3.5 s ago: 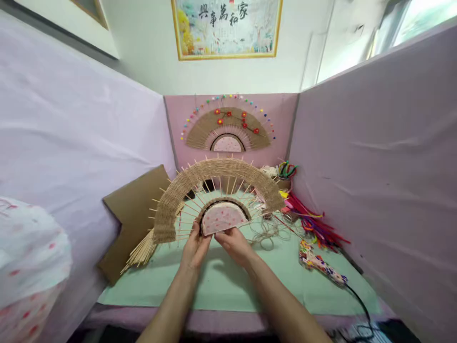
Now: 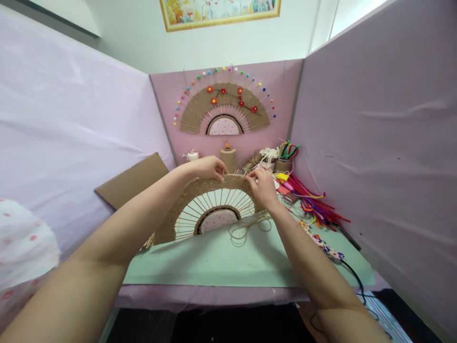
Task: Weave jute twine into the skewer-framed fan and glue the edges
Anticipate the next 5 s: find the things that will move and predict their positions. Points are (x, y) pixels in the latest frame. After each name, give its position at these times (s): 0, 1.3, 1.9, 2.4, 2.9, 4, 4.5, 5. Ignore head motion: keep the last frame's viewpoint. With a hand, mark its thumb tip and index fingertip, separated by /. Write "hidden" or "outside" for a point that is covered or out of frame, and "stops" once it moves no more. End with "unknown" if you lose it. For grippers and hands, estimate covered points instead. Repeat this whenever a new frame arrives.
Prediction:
floral hot glue gun: (323, 245) (323, 245) (311, 236) (300, 208) (245, 187) (222, 184) (219, 185) (218, 185)
left hand: (223, 183)/(227, 178) (225, 174)/(227, 174) (217, 176)/(219, 173) (216, 172)/(218, 171) stops
right hand: (247, 177)/(247, 179) (272, 194)/(271, 188) (310, 245)/(310, 234) (300, 216)/(291, 217) (245, 193)/(246, 204) (232, 188)/(231, 198) stops

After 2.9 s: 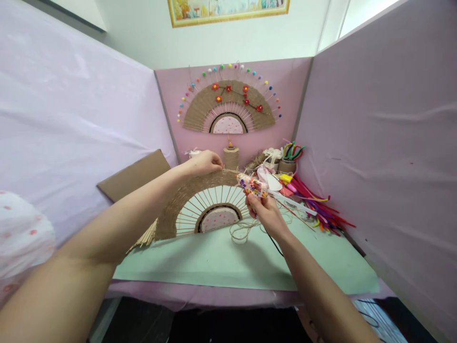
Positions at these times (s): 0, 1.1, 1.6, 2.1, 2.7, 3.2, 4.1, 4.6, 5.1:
floral hot glue gun: (253, 188) (232, 183) (233, 183) (233, 183) (234, 183) (235, 183) (308, 229) (339, 254) (339, 254)
right hand: (248, 194)/(249, 205) (235, 187)/(233, 198) (235, 187)/(234, 200) (234, 187)/(235, 201) (233, 187)/(235, 201) (234, 187)/(235, 201) (310, 236)/(308, 229) (284, 206)/(281, 197) (248, 179)/(247, 181)

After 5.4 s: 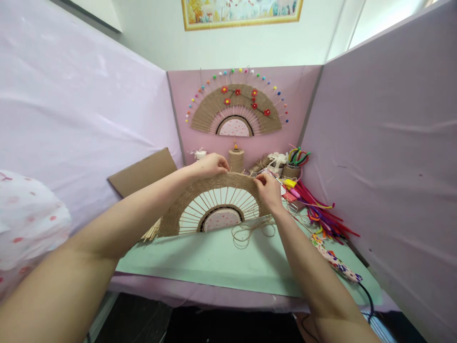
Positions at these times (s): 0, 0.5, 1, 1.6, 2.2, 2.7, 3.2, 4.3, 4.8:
jute and skewer fan frame: (218, 199) (218, 199) (221, 197) (222, 197) (222, 197) (222, 196) (225, 194) (226, 196) (229, 197)
loose length of jute twine: (252, 232) (255, 231) (261, 229) (267, 230) stops
left hand: (225, 172)/(228, 172) (233, 168)/(232, 170) (244, 174)/(243, 174) (252, 177)/(250, 176) (250, 178)/(250, 176) (256, 176)/(252, 177) (262, 182)/(264, 181) (261, 185)/(267, 184) (271, 195)/(274, 194)
right hand: (255, 178)/(254, 181) (257, 179)/(256, 181) (258, 180)/(257, 182) (261, 180)/(261, 181) (264, 177)/(262, 178) (267, 186)/(264, 187) (272, 188)/(270, 188) (276, 198)/(272, 198) (279, 200)/(277, 197)

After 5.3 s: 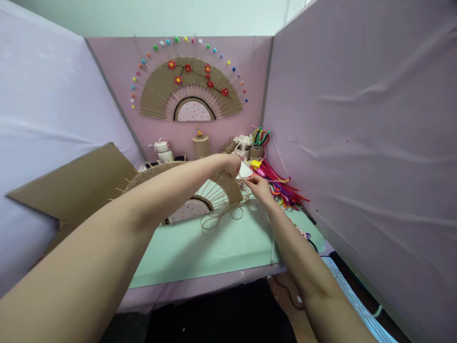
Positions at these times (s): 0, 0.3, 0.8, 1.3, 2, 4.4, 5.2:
jute and skewer fan frame: (191, 190) (191, 190) (190, 191) (181, 186) (172, 186) (178, 202) (198, 174)
loose length of jute twine: (221, 216) (220, 217) (220, 216) (221, 215) (225, 213) (226, 230) (230, 225)
left hand: (233, 179)/(237, 179) (231, 178)/(235, 178) (230, 176)/(234, 176) (223, 164)/(224, 163) (215, 159)/(217, 161) (199, 236)/(196, 236) (197, 197)/(199, 194)
right hand: (243, 180)/(245, 182) (242, 181)/(243, 184) (243, 189)/(240, 190) (245, 180)/(245, 182) (249, 181)/(247, 181) (238, 190)/(244, 200) (264, 186)/(270, 199)

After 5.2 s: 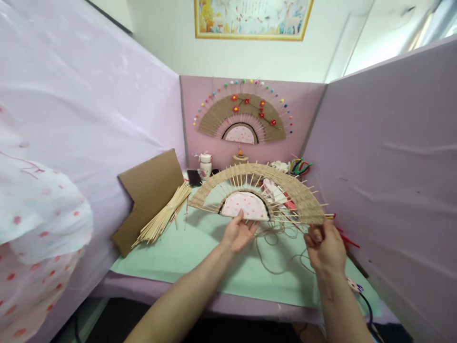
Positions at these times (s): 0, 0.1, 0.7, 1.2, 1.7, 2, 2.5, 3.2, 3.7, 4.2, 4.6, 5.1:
jute and skewer fan frame: (250, 189) (247, 183) (231, 177) (232, 178) (235, 179) (237, 180) (239, 186) (239, 201) (238, 204) stops
loose length of jute twine: (277, 246) (266, 245) (255, 243) (255, 244) (257, 244) (260, 244) (259, 244) (262, 247) (250, 238) (249, 240) (251, 243) (259, 247)
left hand: (243, 210)/(246, 207) (236, 204)/(240, 200) (223, 201)/(227, 195) (223, 202)/(228, 196) (223, 203)/(228, 199) (222, 202)/(229, 197) (223, 203)/(230, 200) (233, 210)/(237, 209) (284, 231)/(281, 235) (281, 236)/(275, 235) (281, 240)/(274, 236) (275, 239)/(274, 239)
right hand: (323, 215)/(325, 230) (313, 212)/(313, 226) (289, 219)/(285, 226) (292, 223)/(289, 227) (295, 226)/(290, 231) (297, 225)/(289, 226) (294, 226)/(285, 228) (287, 228)/(277, 232) (278, 235)/(273, 246) (275, 240)/(271, 237) (278, 242)/(276, 243) (281, 240)/(280, 245)

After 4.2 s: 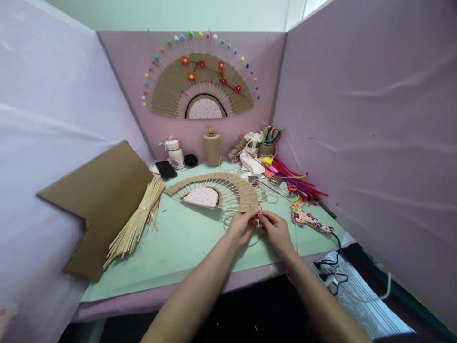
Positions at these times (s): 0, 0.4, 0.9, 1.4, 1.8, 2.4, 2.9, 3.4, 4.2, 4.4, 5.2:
floral hot glue gun: (308, 218) (308, 218) (308, 218) (308, 218) (308, 218) (308, 218) (308, 218) (306, 216) (299, 219) (296, 224) (273, 229)
loose length of jute twine: (233, 221) (236, 222) (244, 224) (246, 223) (247, 224) (250, 227) (250, 229) (264, 228) (264, 228) (261, 229) (254, 227)
right hand: (258, 214)/(254, 211) (260, 214)/(259, 216) (263, 211)/(263, 216) (264, 210)/(264, 214) (264, 210)/(263, 213) (263, 215)/(263, 221) (264, 219)/(262, 222) (309, 221)/(310, 215) (300, 224)/(291, 224) (294, 233)/(288, 237) (274, 239)/(271, 233)

